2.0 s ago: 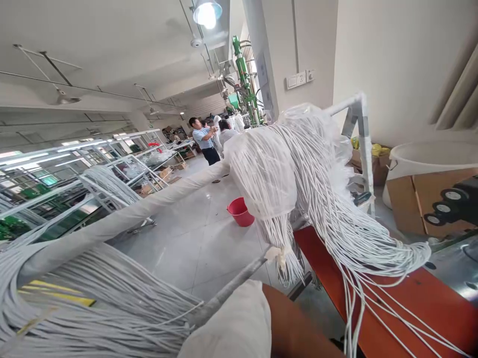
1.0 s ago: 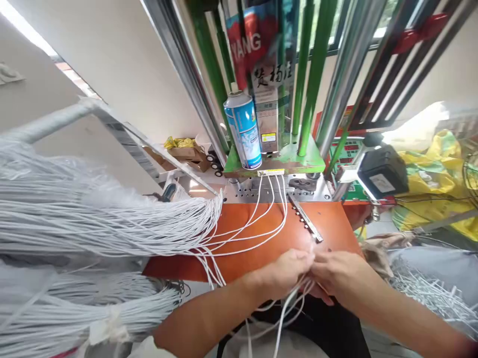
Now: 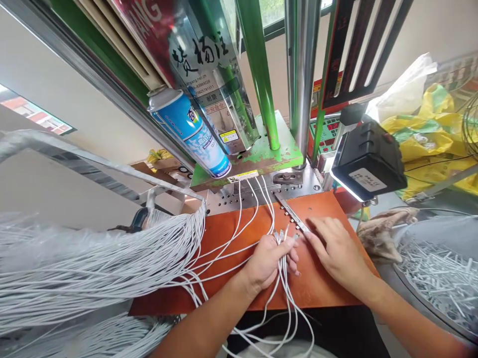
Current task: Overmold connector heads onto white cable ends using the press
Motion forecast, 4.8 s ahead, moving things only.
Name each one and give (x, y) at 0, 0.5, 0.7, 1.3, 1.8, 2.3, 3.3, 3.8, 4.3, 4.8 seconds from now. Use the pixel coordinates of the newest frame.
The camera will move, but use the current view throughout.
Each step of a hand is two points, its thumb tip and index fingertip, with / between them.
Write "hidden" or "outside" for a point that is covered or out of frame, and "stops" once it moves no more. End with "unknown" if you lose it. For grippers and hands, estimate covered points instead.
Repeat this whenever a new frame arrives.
metal connector jig bar: (294, 217) (314, 233) (314, 232) (312, 234) (313, 231) (311, 231) (319, 230) (315, 233) (313, 232) (310, 235)
bunch of white cables with bare plugs: (283, 271) (288, 277) (294, 280) (298, 291) (289, 289) (291, 287) (299, 297) (294, 294) (295, 294) (298, 301)
left hand: (297, 239)/(300, 247) (309, 239)/(308, 250) (319, 243)/(315, 255) (323, 243)/(317, 259) (301, 234)/(299, 251) (313, 245)/(307, 253) (313, 248)/(304, 257) (292, 259)/(289, 262) (295, 246)/(290, 259) (305, 247)/(307, 255)
right hand: (309, 231)/(307, 225) (328, 248)/(327, 247) (327, 245)/(324, 246) (323, 252)/(320, 253) (325, 246)/(322, 245) (324, 248)/(320, 247) (333, 243)/(326, 242) (327, 250)/(322, 245) (326, 248)/(322, 247) (324, 251)/(320, 248)

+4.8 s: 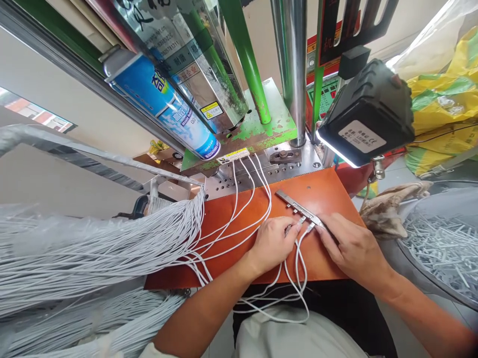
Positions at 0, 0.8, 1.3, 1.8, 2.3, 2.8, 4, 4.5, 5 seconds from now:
metal connector jig bar: hidden hidden hidden hidden (245, 146) (270, 160) (296, 185) stops
bunch of white cables with bare plugs: (293, 276) (302, 273) (262, 255) (258, 245) (269, 248) (289, 253) (283, 277) stops
bunch of white cables with molded heads: (250, 201) (250, 201) (250, 201) (240, 176) (253, 186) (250, 210) (256, 229) (255, 248) (149, 205)
left hand: (300, 226)/(303, 233) (301, 255)/(291, 258) (239, 187)/(241, 195) (231, 183)/(231, 192) (238, 172)/(252, 170) (243, 198)/(260, 207) (249, 225)/(263, 223) (249, 241)/(260, 239) (138, 197)/(152, 187)
right hand: (319, 229)/(316, 226) (326, 223)/(321, 221) (285, 186)/(282, 168) unknown

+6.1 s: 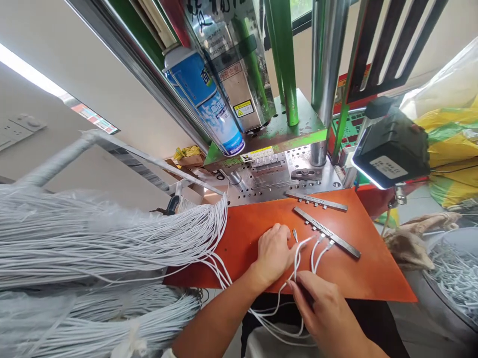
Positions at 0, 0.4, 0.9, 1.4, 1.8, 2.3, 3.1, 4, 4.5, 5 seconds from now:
metal connector jig bar: (326, 232) (326, 232) (328, 232) (333, 236) (333, 236) (335, 238) (335, 246) (334, 244) (329, 241) (328, 242)
bunch of white cables with bare plugs: (297, 273) (296, 273) (299, 280) (300, 280) (300, 277) (300, 281) (300, 282) (305, 278) (296, 289) (301, 291)
left hand: (299, 238)/(289, 240) (302, 231)/(297, 237) (315, 229)/(311, 235) (318, 225)/(312, 240) (321, 224)/(315, 239) (317, 227)/(315, 240) (314, 228)/(308, 243) (312, 217)/(302, 227) (315, 243)/(306, 246) (319, 242)/(309, 246)
right hand: (292, 283)/(301, 300) (299, 280)/(305, 298) (348, 253)/(346, 241) (348, 254)/(346, 253) (347, 259)/(343, 254) (350, 260)/(345, 252) (347, 266)/(339, 251) (344, 256)/(340, 256) (342, 260)/(336, 249) (343, 262)/(335, 252)

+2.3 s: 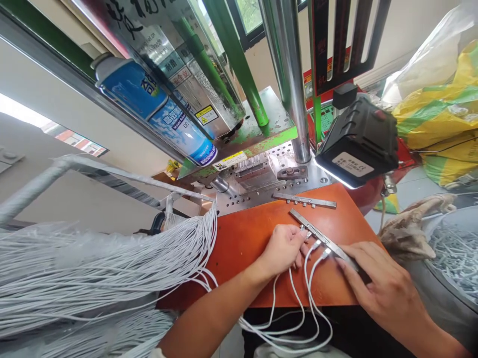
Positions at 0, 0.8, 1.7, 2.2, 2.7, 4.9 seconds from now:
bunch of white cables with bare plugs: (295, 290) (295, 291) (298, 289) (293, 299) (297, 301) (263, 209)
left hand: (306, 230)/(306, 243) (303, 231)/(299, 248) (298, 221)/(288, 233) (307, 246)/(298, 251) (310, 246)/(300, 251) (249, 182)/(252, 168)
right hand: (342, 263)/(337, 254) (340, 270)/(331, 254) (335, 259)/(332, 259) (334, 263)/(328, 252) (335, 266)/(327, 254) (256, 157)/(252, 155)

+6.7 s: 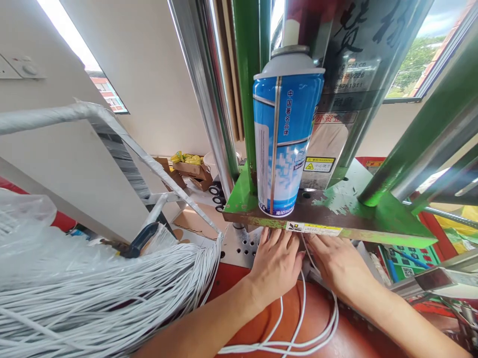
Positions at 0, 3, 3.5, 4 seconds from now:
bunch of white cables with bare plugs: (305, 310) (329, 354) stops

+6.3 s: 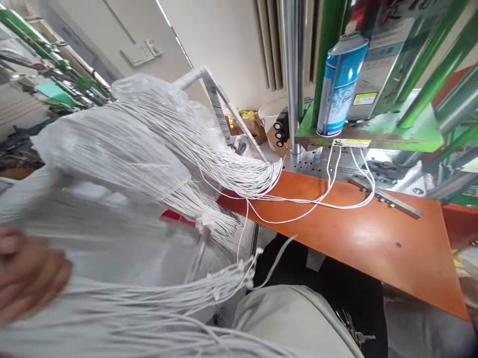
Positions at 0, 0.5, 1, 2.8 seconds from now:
large tied bundle of white cables: hidden (143, 261) (177, 235) (273, 250)

